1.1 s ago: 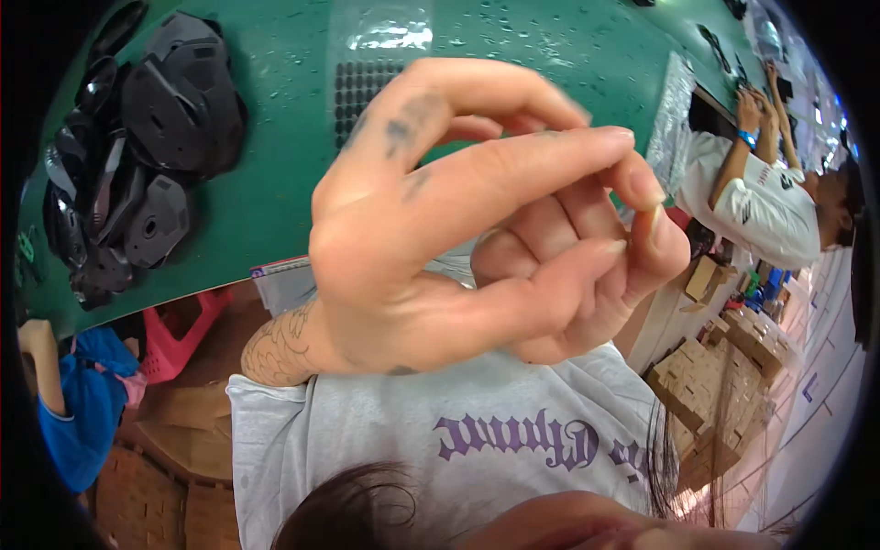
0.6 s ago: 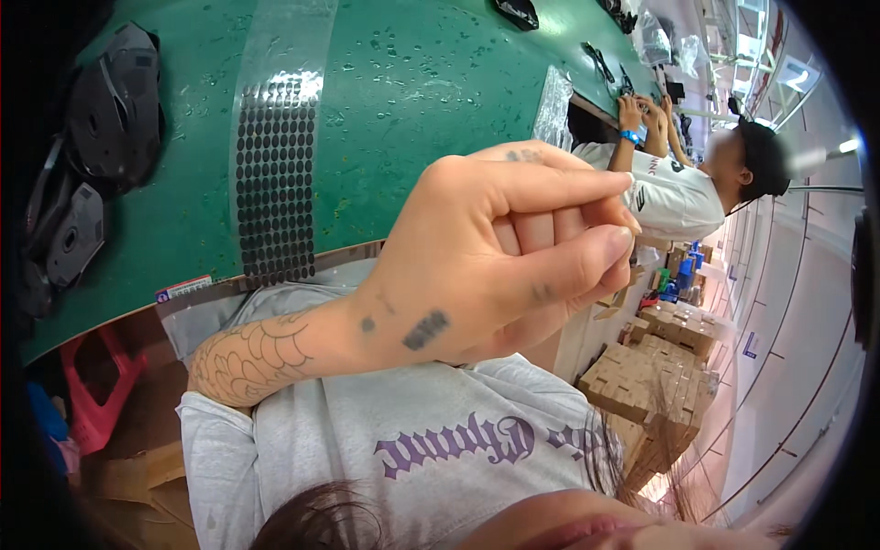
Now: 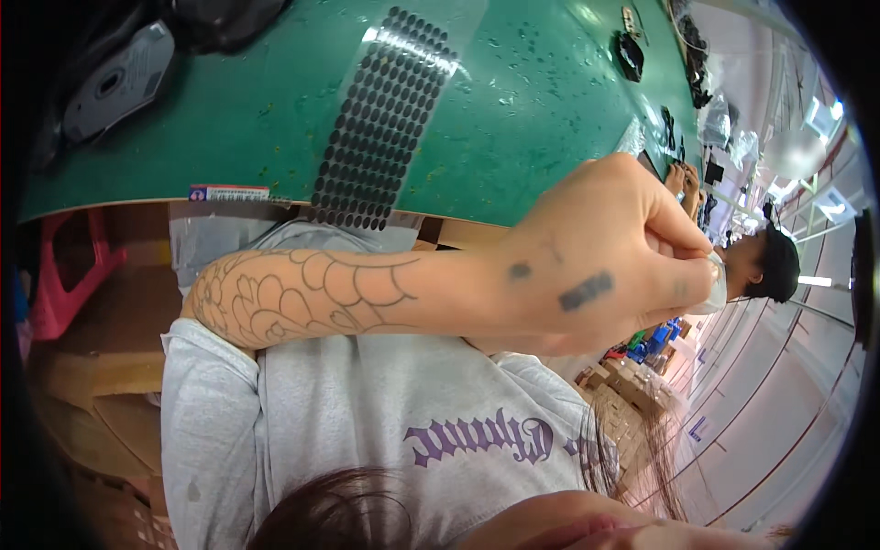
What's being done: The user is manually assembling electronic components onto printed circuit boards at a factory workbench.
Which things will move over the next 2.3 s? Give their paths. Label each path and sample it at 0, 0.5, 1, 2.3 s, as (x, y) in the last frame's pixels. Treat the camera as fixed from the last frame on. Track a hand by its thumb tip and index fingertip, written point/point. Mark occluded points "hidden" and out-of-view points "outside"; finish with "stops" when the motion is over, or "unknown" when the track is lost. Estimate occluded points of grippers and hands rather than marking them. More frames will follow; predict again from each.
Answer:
left hand: (682, 276)/(670, 301) (676, 283)/(634, 309) (634, 117)/(616, 58) (687, 218)/(665, 156)
right hand: (697, 260)/(725, 249) (701, 236)/(726, 223) (712, 219)/(733, 211) (608, 182)/(600, 126)

